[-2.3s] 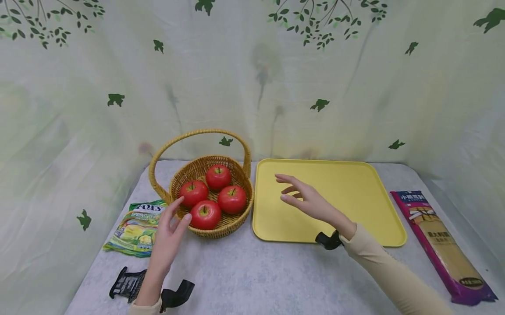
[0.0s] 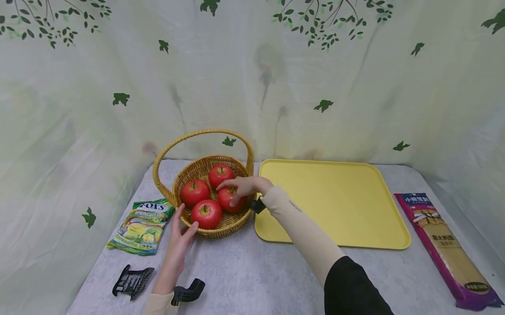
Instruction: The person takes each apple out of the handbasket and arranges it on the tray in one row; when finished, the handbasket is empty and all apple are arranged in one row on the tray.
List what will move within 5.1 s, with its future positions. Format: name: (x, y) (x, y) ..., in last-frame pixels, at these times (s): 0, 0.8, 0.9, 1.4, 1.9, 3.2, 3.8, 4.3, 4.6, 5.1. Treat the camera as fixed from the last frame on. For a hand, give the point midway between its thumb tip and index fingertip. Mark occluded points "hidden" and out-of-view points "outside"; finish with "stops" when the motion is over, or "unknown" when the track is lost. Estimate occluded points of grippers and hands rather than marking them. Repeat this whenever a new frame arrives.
red apple: (232, 199) (244, 190) (252, 188) (284, 188) (279, 189) stops
red apple: (207, 214) (207, 214) (207, 214) (207, 214) (207, 214) (207, 214) (207, 214) (205, 216) (205, 216) (220, 201)
right hand: (217, 197) (234, 186) (241, 184) (273, 184) (267, 184) (248, 183) (203, 204) (192, 217) (193, 217) (208, 199)

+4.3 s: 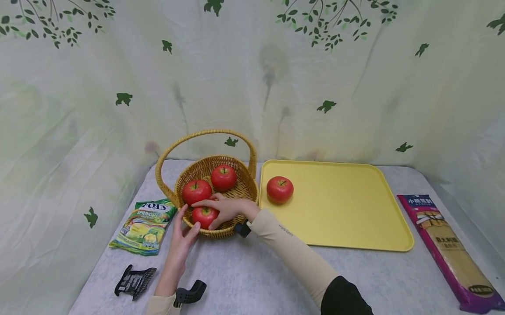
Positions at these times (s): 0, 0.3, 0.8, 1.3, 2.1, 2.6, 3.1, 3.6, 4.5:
red apple: (207, 216) (207, 216) (222, 201) (264, 187) (321, 193) (311, 193) stops
right hand: (195, 217) (195, 218) (210, 200) (253, 184) (309, 189) (298, 191) (300, 185) (260, 188) (214, 171)

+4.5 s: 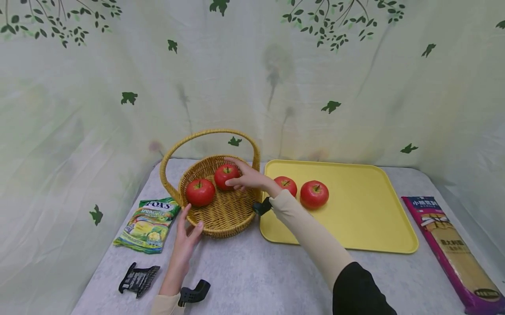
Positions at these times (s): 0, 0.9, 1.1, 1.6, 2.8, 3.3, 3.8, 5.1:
red apple: (226, 177) (226, 177) (226, 177) (227, 176) (337, 194) (354, 200) (350, 202) (345, 200)
right hand: (218, 171) (215, 172) (214, 173) (216, 173) (327, 191) (345, 197) (339, 197) (335, 186)

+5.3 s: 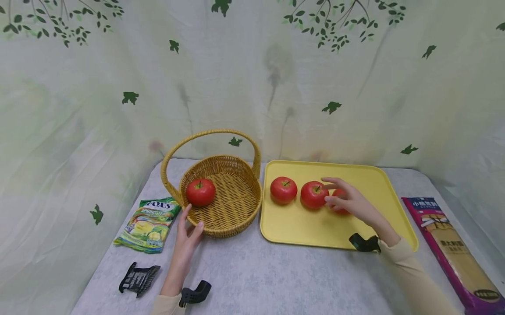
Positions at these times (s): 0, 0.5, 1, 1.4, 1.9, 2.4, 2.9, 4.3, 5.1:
red apple: (200, 192) (200, 192) (200, 192) (200, 192) (200, 192) (199, 194) (200, 194) (334, 185) (389, 205)
right hand: (315, 189) (255, 201) (215, 201) (201, 188) (194, 184) (190, 191) (189, 191) (325, 182) (382, 199)

